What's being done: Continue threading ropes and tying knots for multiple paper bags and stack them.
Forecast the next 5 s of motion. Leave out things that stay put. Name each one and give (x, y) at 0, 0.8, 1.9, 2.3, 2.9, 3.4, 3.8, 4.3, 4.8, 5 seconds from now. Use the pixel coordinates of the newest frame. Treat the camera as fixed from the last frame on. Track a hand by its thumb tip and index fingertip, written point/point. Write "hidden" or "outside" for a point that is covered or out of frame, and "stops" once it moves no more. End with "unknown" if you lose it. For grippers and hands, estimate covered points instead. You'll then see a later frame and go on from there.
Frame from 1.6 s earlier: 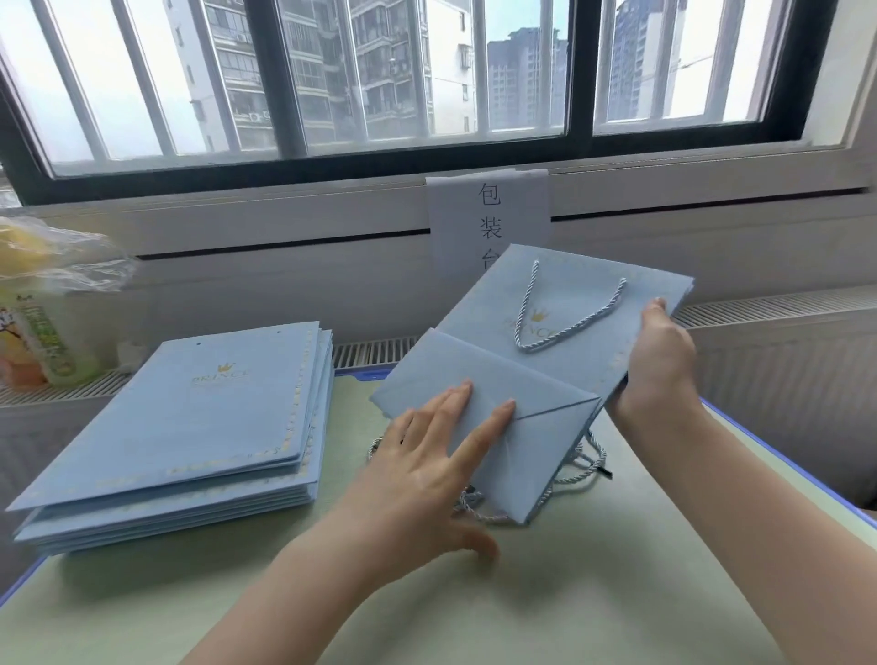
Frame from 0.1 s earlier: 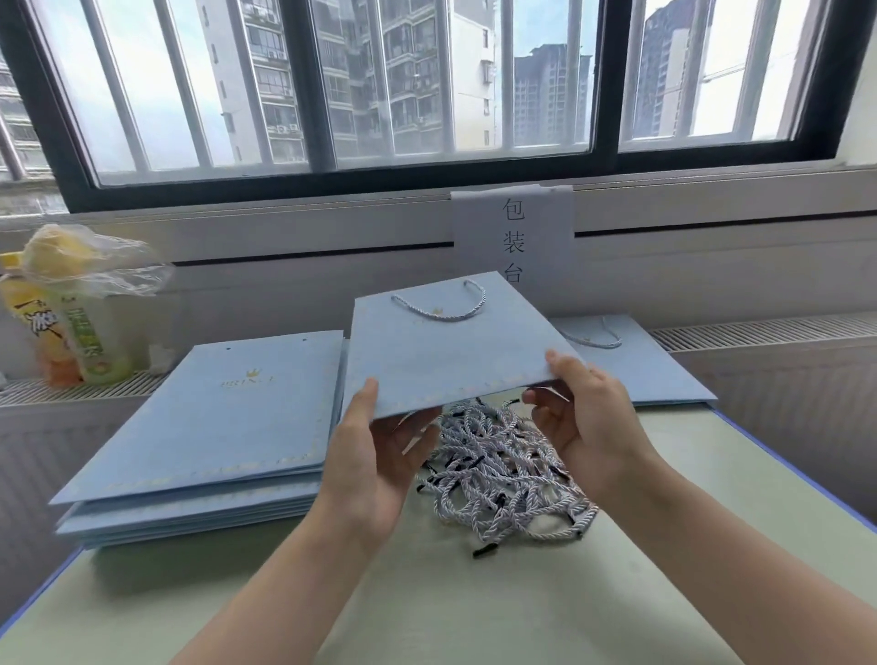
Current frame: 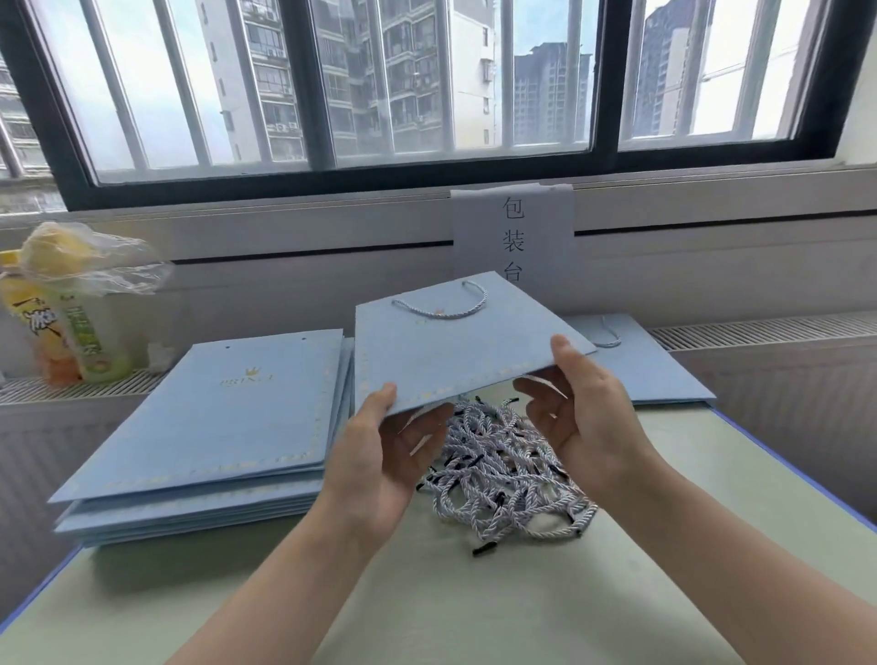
light blue paper bag: (459, 340) (610, 347) (598, 360) stops
silver twisted rope with black tips: hidden hidden hidden (515, 392) (516, 406) (518, 447) (502, 446) (492, 455) (487, 464) (486, 462)
left hand: (400, 382)/(425, 377) (489, 469)/(493, 437) (358, 448)/(326, 411) (317, 443)/(311, 433) (310, 447)/(297, 448) (325, 472)/(307, 416) (349, 439)/(336, 417) (350, 437)/(338, 420) (292, 470)/(309, 438) (259, 447)/(305, 431)
right hand: (545, 339)/(533, 344) (610, 388)/(611, 377) (457, 476)/(458, 455) (498, 375)/(483, 385) (491, 401)/(467, 406) (486, 420)/(477, 394) (481, 420)/(471, 403) (468, 437)/(459, 426) (462, 443)/(457, 430) (467, 438)/(447, 429)

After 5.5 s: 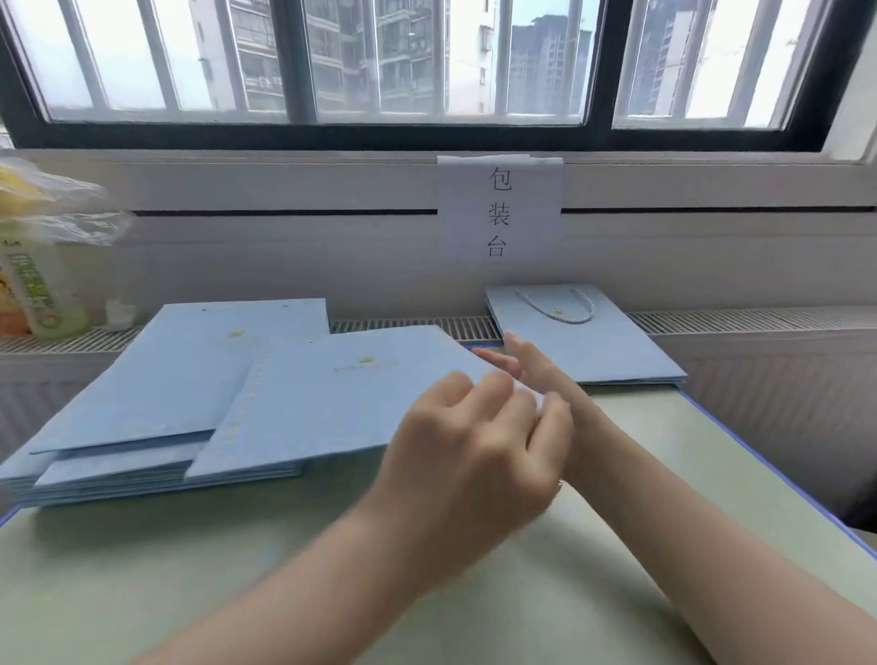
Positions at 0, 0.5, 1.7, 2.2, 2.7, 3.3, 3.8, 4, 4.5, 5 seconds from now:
light blue paper bag: (349, 395) (453, 367) (543, 543) (519, 557) (528, 552) (527, 552) (522, 555) (523, 555) (522, 543) (518, 552)
silver twisted rope with black tips: hidden hidden (536, 408) (434, 379) (467, 378) (455, 399) (463, 384) (455, 377) (527, 482) (522, 500)
left hand: (501, 394)/(518, 401) (348, 337)/(328, 309) (396, 398)/(400, 379) (416, 378)/(428, 372) (420, 382)/(437, 391) (398, 372)/(418, 408) (404, 366)/(422, 396) (410, 363)/(396, 412) (411, 367)/(394, 409) (408, 360)/(381, 415)
right hand: (493, 340)/(458, 355) (546, 329)/(534, 308) (456, 320)/(432, 321) (437, 370)/(410, 371) (438, 370)/(421, 367) (416, 404)/(438, 411) (432, 376)/(439, 388) (440, 367)/(443, 387) (424, 387)/(452, 410) (420, 407)/(461, 422)

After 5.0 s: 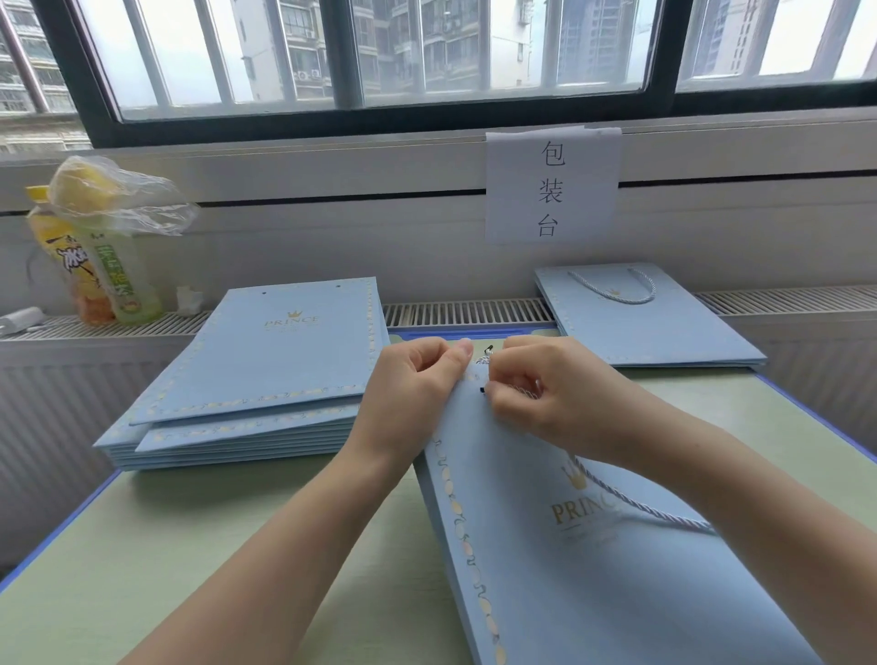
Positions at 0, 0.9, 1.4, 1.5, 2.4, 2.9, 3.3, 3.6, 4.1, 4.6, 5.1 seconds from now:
light blue paper bag: (606, 529) (602, 550) (601, 551) (601, 550) (613, 547) (596, 558) (596, 558) (596, 558) (587, 577) (559, 572) (554, 573)
silver twisted rope with black tips: (596, 480) (575, 477) (572, 471) (572, 470) (488, 365) (521, 316) (500, 329) (531, 350) (563, 417) (542, 454) (497, 487)
left hand: (471, 338)/(444, 393) (462, 334)/(434, 395) (477, 349)/(476, 408) (476, 347)/(456, 405) (461, 359)/(466, 370) (508, 335)/(515, 385) (449, 308)/(459, 349) (485, 368)/(480, 390) (521, 434)/(507, 388) (482, 391)/(462, 388) (476, 403)/(471, 400)
right hand: (485, 385)/(529, 399) (469, 403)/(480, 400) (475, 412)/(478, 409) (478, 414)/(484, 409) (505, 350)/(493, 349) (536, 298)/(523, 301) (539, 338)/(546, 351) (564, 318)/(541, 318) (567, 310)/(540, 296) (508, 380)/(506, 387) (471, 414)/(471, 413)

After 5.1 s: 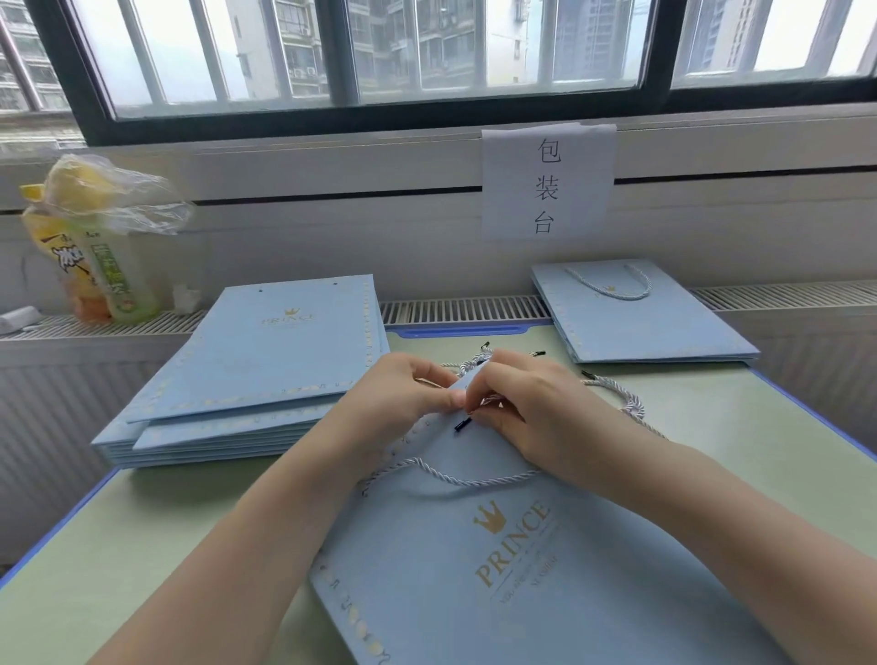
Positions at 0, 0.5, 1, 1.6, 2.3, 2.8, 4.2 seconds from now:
silver twisted rope with black tips: (493, 481) (496, 458) (507, 479) (508, 482) (512, 496) stops
left hand: (473, 399)/(467, 395) (482, 390)/(476, 379) (481, 397)/(473, 379) (474, 383)/(475, 379) (462, 376)/(470, 395) (456, 379)/(485, 384) (452, 406)/(479, 387)
right hand: (468, 410)/(468, 409) (487, 384)/(484, 385) (476, 386)/(476, 382) (485, 382)/(471, 383) (468, 382)/(465, 382) (479, 365)/(476, 374) (479, 386)/(475, 383)

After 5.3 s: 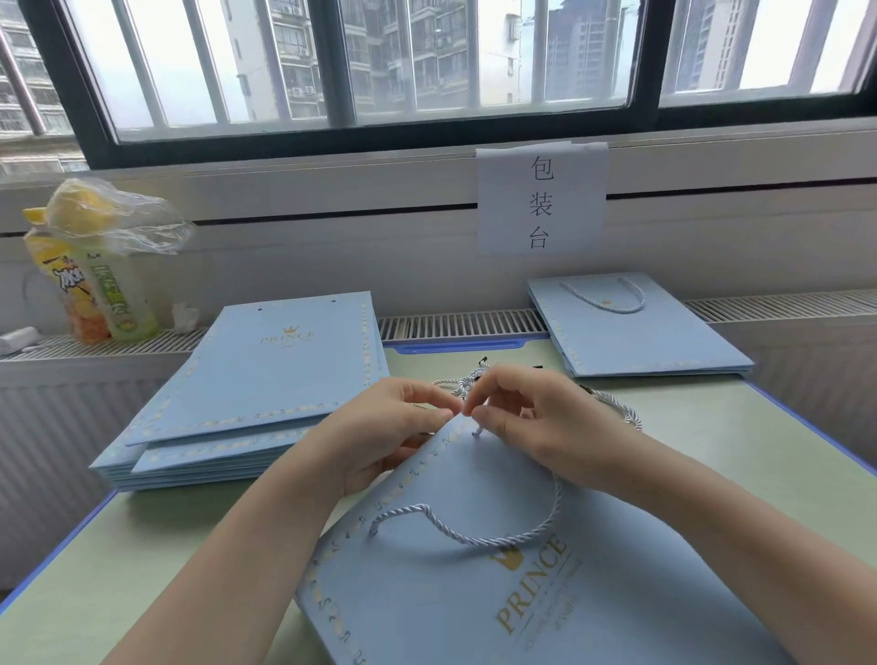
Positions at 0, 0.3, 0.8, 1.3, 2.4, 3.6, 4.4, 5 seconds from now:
light blue paper bag: (551, 590) (571, 570) (567, 574) (556, 566) (559, 569) (561, 587) (638, 492) (503, 413)
silver twisted rope with black tips: (521, 537) (526, 410) (526, 481) (515, 484) (516, 518) (512, 545) (588, 392) (526, 349)
left hand: (459, 421)/(476, 417) (469, 407)/(479, 403) (461, 427)/(472, 425) (467, 413)/(476, 408) (448, 397)/(472, 410) (442, 449)/(454, 448) (476, 377)/(486, 402) (378, 336)/(381, 346)
right hand: (468, 411)/(463, 416) (584, 300)/(574, 297) (502, 390)/(489, 397) (491, 387)/(500, 393) (486, 394)/(512, 409) (468, 417)/(501, 436) (640, 270)/(638, 312) (541, 327)/(538, 328)

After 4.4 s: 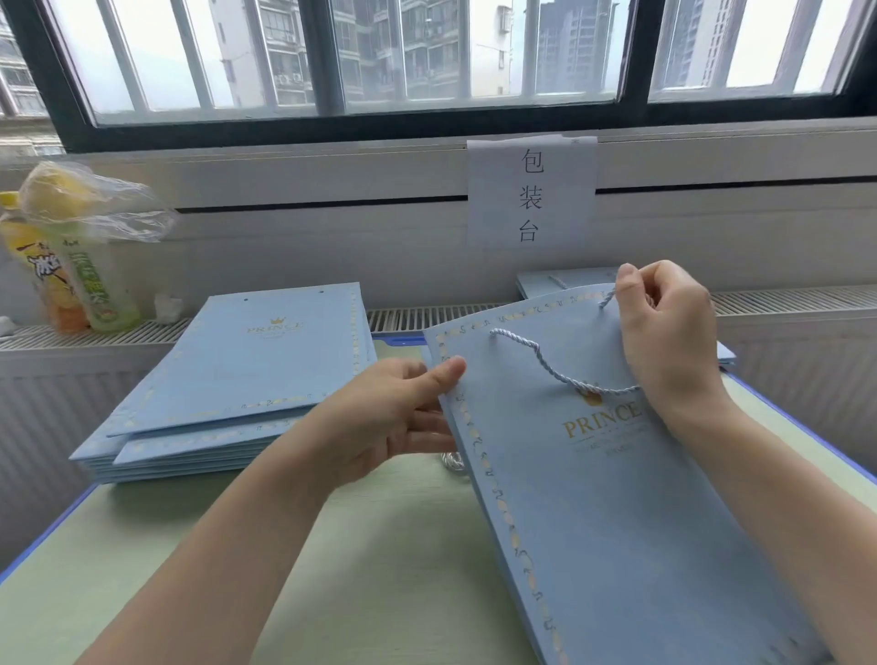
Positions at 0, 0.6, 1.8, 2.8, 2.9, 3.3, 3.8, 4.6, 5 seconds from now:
light blue paper bag: (623, 480) (492, 403) (579, 228) (464, 431) (466, 431) (517, 499) (535, 542) (566, 550) (565, 550)
silver twisted rope with black tips: (575, 383) (516, 340) hidden hidden hidden hidden hidden hidden hidden
silver twisted rope with black tips: hidden hidden hidden (567, 393) (574, 377) (618, 343) (517, 404) (493, 357) (499, 371)
left hand: (466, 368)/(476, 393) (367, 327)/(370, 337) (370, 308)/(396, 298) (390, 348)/(404, 347) (391, 345)/(405, 346) (433, 381)/(458, 333) (467, 360)/(444, 321) (486, 375)/(486, 394) (481, 365)/(474, 395)
right hand: (628, 262)/(626, 304) (530, 318)/(528, 319) (643, 247)/(638, 251) (566, 390)/(551, 381) (576, 348)/(556, 345) (610, 264)/(592, 247) (480, 379)/(471, 379) (501, 341)/(481, 339) (468, 374)/(464, 367)

